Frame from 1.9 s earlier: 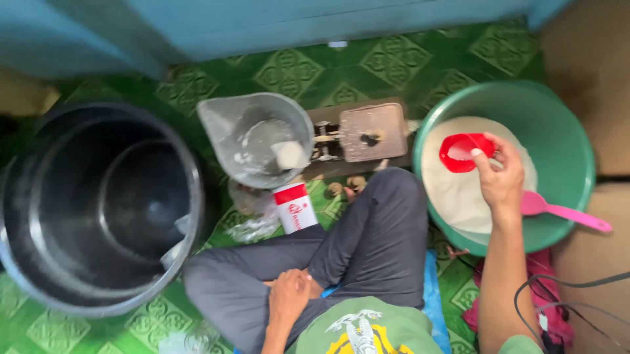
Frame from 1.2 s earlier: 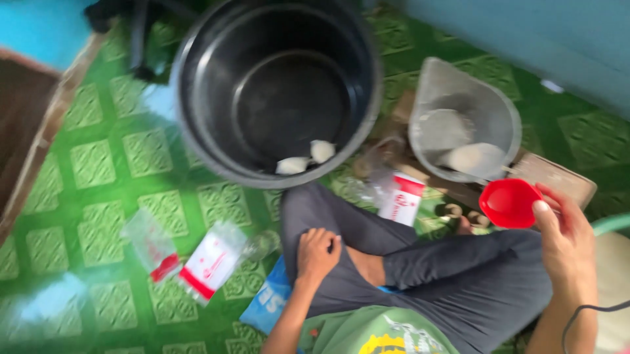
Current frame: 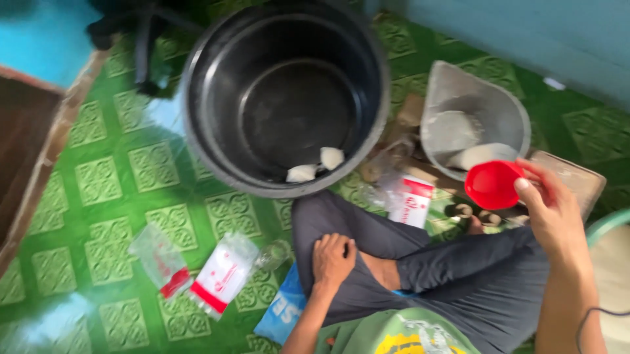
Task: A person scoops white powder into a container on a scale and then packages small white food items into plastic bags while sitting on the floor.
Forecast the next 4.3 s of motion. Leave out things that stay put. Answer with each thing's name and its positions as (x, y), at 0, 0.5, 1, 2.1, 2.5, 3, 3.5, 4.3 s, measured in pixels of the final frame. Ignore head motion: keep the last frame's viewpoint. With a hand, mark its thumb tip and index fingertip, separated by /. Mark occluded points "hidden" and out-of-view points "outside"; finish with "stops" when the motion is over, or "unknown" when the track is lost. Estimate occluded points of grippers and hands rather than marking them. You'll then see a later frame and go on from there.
red plastic cup: (494, 185) (572, 152) (565, 151) (555, 149) (553, 153) (553, 153) (549, 153) (555, 152)
right hand: (519, 182)/(517, 163) (566, 159)/(603, 133) (540, 166)/(589, 138) (529, 168)/(579, 138) (530, 167)/(578, 139) (526, 170)/(580, 142) (523, 171)/(572, 142) (528, 169)/(582, 140)

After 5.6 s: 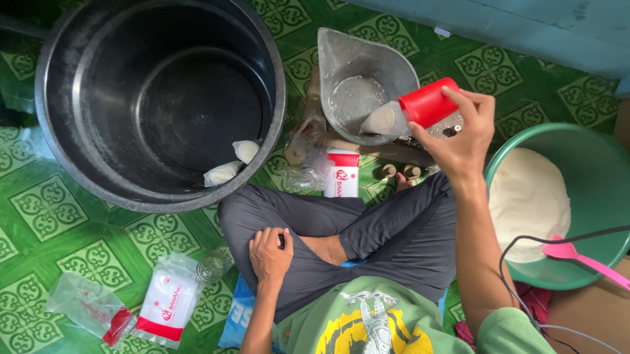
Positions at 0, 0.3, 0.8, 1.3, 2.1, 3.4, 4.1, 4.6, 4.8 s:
red plastic cup: (429, 103) (425, 101) (431, 104) (433, 101) (425, 102) (423, 103) (432, 106) (492, 127) (537, 153)
right hand: (412, 125)/(448, 89) (407, 126)/(440, 89) (416, 122)/(452, 87) (413, 123)/(452, 87) (407, 127)/(440, 91) (405, 128)/(437, 91) (424, 120)/(458, 87) (505, 135)/(524, 113) (548, 160)/(569, 147)

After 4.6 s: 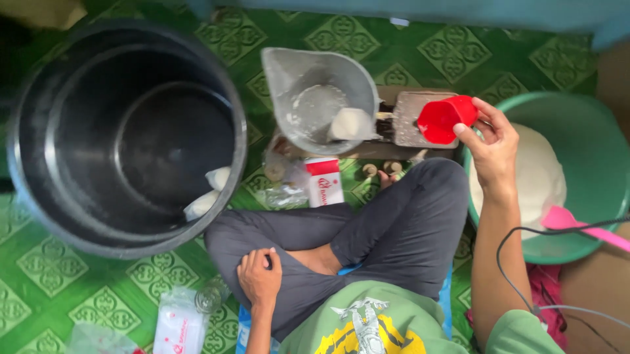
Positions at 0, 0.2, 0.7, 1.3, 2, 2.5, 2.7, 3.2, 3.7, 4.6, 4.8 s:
red plastic cup: (446, 119) (502, 134) (519, 170) (509, 160) (539, 159) (542, 124) (513, 107) (407, 101) (376, 103) (366, 105) (364, 106)
right hand: (459, 126)/(475, 100) (513, 140)/(533, 123) (502, 178)/(524, 165) (492, 167)/(514, 155) (546, 166)/(559, 156) (557, 132)/(569, 112) (530, 115)/(542, 88) (406, 119)/(422, 81) (369, 131)/(381, 91) (358, 132)/(367, 95) (357, 133)/(366, 97)

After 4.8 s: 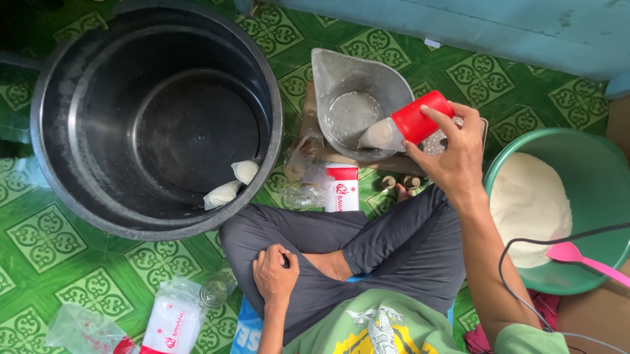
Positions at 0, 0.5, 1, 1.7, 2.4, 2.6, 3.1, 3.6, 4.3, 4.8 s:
red plastic cup: (421, 117) (436, 120) (423, 118) (431, 121) (420, 119) (417, 120) (428, 122) (492, 139) (526, 199) (515, 197)
right hand: (408, 143)/(426, 108) (430, 136)/(453, 103) (408, 142)/(428, 109) (424, 139)/(448, 105) (406, 143)/(423, 112) (403, 144)/(419, 111) (418, 141)/(442, 108) (502, 150)/(517, 126) (515, 204)/(546, 200) (509, 200)/(527, 196)

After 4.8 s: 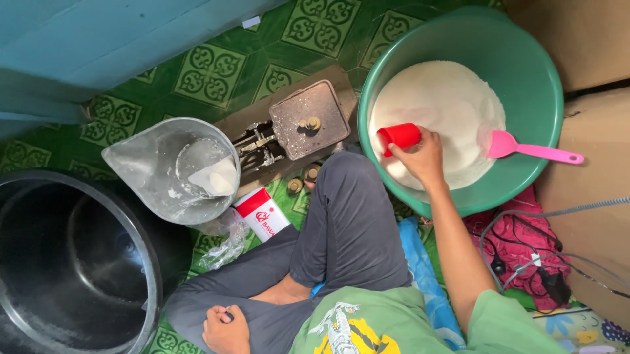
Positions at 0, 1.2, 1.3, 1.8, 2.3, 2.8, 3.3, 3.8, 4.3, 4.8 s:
red plastic cup: (399, 139) (294, 150) (263, 160) (184, 187) (171, 195) (168, 198) (185, 190) (176, 194) (174, 194) (188, 187)
left hand: (227, 313)/(228, 315) (224, 319)/(224, 322) (226, 318)/(224, 320) (218, 324)/(220, 331) (214, 327)/(217, 333) stops
right hand: (392, 148)/(413, 128) (301, 164)/(312, 117) (269, 174)/(277, 127) (193, 210)/(185, 158) (183, 216)/(166, 173) (183, 220)/(163, 178) (188, 210)/(191, 161) (188, 216)/(176, 171) (187, 216)/(172, 173) (187, 207)/(198, 157)

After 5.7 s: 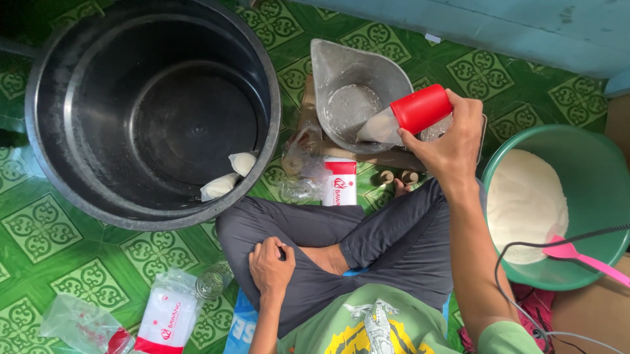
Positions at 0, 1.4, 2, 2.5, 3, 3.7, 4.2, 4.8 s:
red plastic cup: (421, 109) (419, 110) (441, 112) (421, 109) (419, 110) (439, 112) (419, 111) (421, 110)
right hand: (405, 132)/(447, 91) (404, 134)/(445, 92) (439, 124)/(468, 95) (405, 132)/(447, 92) (403, 131)/(447, 93) (427, 128)/(471, 95) (403, 133)/(444, 92) (405, 133)/(446, 91)

